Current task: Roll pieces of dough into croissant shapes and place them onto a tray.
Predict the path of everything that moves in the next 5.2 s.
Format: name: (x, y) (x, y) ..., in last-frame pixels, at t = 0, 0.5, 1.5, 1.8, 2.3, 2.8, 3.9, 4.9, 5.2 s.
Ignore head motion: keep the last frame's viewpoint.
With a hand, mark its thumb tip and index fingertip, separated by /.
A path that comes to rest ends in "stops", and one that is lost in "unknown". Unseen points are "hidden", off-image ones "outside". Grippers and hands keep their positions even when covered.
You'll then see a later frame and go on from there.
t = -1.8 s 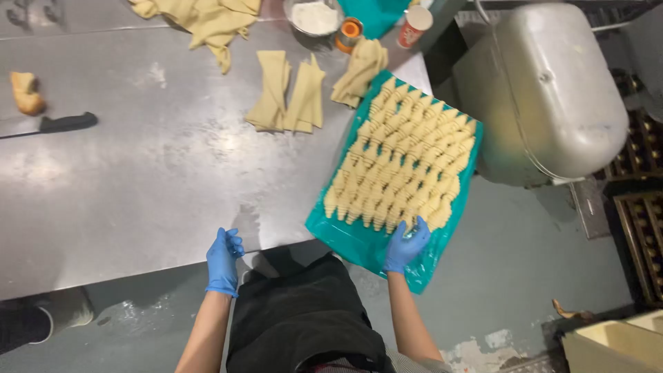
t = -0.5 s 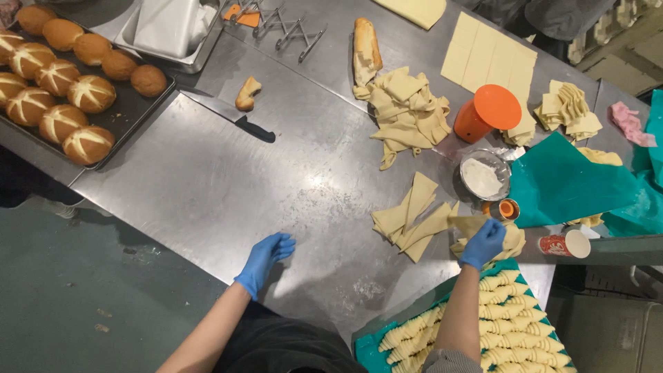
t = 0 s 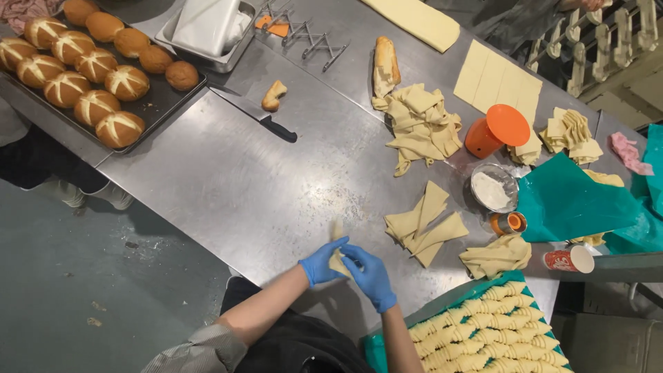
croissant dough piece: (339, 256) (308, 269) (311, 236) (309, 232) (308, 229) (307, 234) (303, 239) (300, 237) (301, 233)
left hand: (347, 248)/(358, 250) (312, 279)/(315, 268) (314, 280)/(316, 277) (315, 280)/(315, 283) (315, 281)/(313, 285) (316, 279)/(314, 284) (300, 284)/(299, 276) (297, 294)/(301, 271) (301, 280)/(300, 257)
right hand: (345, 259)/(344, 250) (304, 265)/(298, 257) (315, 180)/(310, 183) (307, 174)/(305, 176) (306, 163)/(303, 167) (304, 164)/(308, 156) (304, 279)/(306, 270) (308, 289)/(305, 271) (305, 282)/(305, 260)

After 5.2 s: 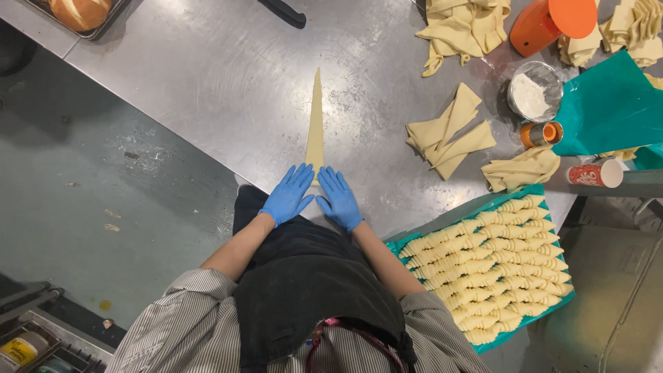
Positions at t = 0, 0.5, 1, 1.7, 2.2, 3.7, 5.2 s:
croissant dough piece: (315, 145) (317, 143) (316, 144) (317, 138) (326, 168) (319, 176) (300, 177)
left hand: (313, 196)/(312, 171) (310, 200)/(317, 184) (311, 192)/(321, 178) (326, 162)/(321, 158) (321, 162)/(328, 156) (317, 182)/(323, 164) (306, 184)/(312, 161)
right hand: (317, 198)/(318, 175) (317, 192)/(315, 172) (321, 181)/(320, 169) (340, 170)/(344, 155) (331, 168)/(333, 175) (341, 183)/(344, 176) (334, 182)/(335, 170)

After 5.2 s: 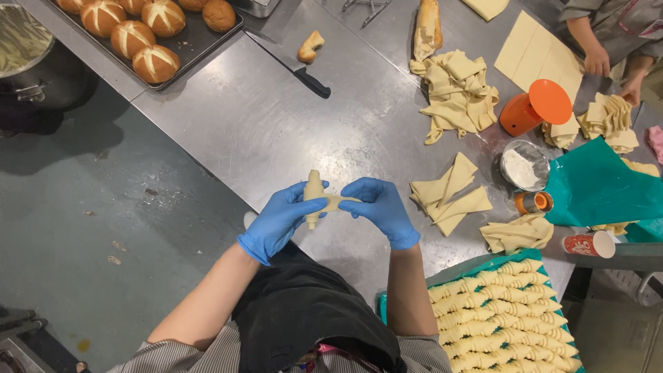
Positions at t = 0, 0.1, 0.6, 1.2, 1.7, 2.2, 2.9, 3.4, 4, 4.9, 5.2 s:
croissant dough piece: (315, 198) (315, 197) (323, 202) (324, 196) (327, 196) (328, 194) (354, 198) (428, 247) outside outside outside
left hand: (321, 201)/(326, 186) (317, 202)/(321, 187) (324, 204)/(331, 191) (318, 200)/(327, 186) (327, 203)/(335, 187) (322, 197)/(330, 185) (338, 195)/(354, 194) (411, 236)/(414, 252) (376, 225)/(370, 241) (370, 234)/(362, 248) (368, 237)/(360, 251)
right hand: (344, 205)/(344, 195) (350, 201)/(352, 193) (350, 203)/(352, 192) (358, 205)/(359, 191) (352, 200)/(355, 191) (353, 199)/(353, 188) (361, 204)/(358, 196) (421, 255)/(418, 228) outside (450, 233)/(463, 232) (421, 226)/(432, 217)

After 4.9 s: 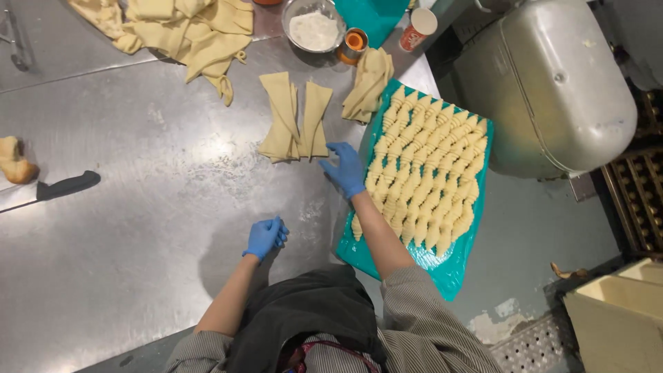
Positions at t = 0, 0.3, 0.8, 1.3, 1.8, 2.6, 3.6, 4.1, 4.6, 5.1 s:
croissant dough piece: (315, 117) (315, 117) (313, 117) (311, 117) (284, 212) (232, 265) (209, 253) (203, 236) (206, 226) (203, 222)
left hand: (279, 216)/(286, 231) (280, 220)/(286, 235) (281, 220)/(285, 236) (282, 221)/(285, 238) (262, 216)/(290, 233) (258, 269)/(262, 256) (235, 260)/(237, 253) (250, 261)/(255, 256) (260, 254)/(267, 254) (265, 254)/(269, 254)
right hand: (328, 153)/(336, 142) (306, 166)/(306, 149) (320, 97)/(318, 86) (317, 99)/(319, 96) (289, 240)/(287, 234) (233, 269)/(224, 260) (193, 227)/(192, 229) (154, 184)/(158, 189) (155, 177)/(158, 179) (146, 170)/(149, 174)

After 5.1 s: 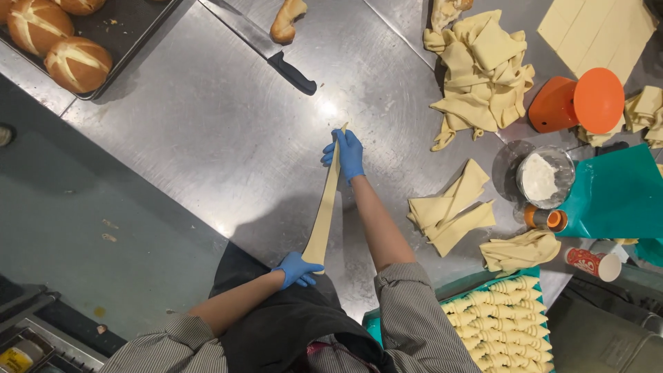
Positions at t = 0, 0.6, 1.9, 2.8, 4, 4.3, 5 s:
croissant dough piece: (325, 207) (321, 212) (320, 214) (320, 218) (320, 217) (322, 209) (325, 192)
left hand: (322, 267)/(317, 266) (323, 267)/(319, 271) (304, 262)/(305, 255) (301, 252)/(300, 248) (310, 270)/(317, 248) (310, 268)/(318, 250) (313, 237)/(323, 224)
right hand: (338, 132)/(333, 134) (328, 130)/(334, 114) (309, 261)/(312, 254) (324, 256)/(326, 252) (318, 275)/(318, 258) (322, 264)/(319, 250) (328, 232)/(327, 221)

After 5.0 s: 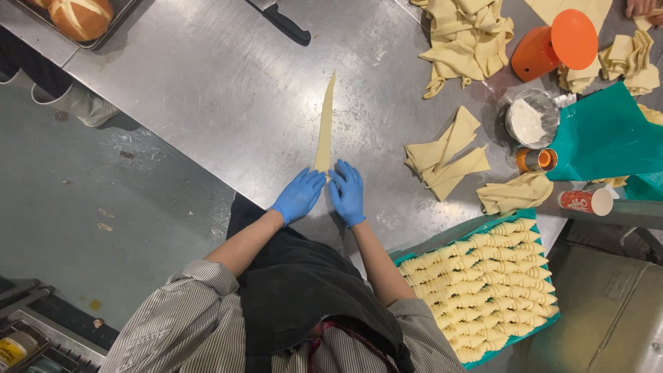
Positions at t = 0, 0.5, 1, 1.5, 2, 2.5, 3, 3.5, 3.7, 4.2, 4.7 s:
croissant dough piece: (324, 145) (326, 144) (323, 179) (287, 204) (265, 222) (258, 216) (222, 227) (216, 228) (221, 225) (225, 224) (228, 215)
left hand: (316, 191)/(324, 178) (326, 173)/(330, 165) (312, 177)/(324, 168) (282, 212)/(294, 193) (263, 227)/(269, 198) (257, 232)/(261, 198) (215, 235)/(222, 200) (215, 239)/(222, 202) (209, 237)/(222, 204) (225, 240)/(233, 203) (229, 236)/(234, 200)
right hand: (330, 183)/(328, 172) (348, 185)/(353, 171) (331, 182)/(325, 168) (304, 210)/(310, 206) (291, 227)/(295, 220) (273, 225)/(280, 219) (252, 229)/(257, 224) (245, 229)/(246, 220) (256, 226)/(259, 218) (254, 223)/(252, 215) (255, 223)/(252, 212)

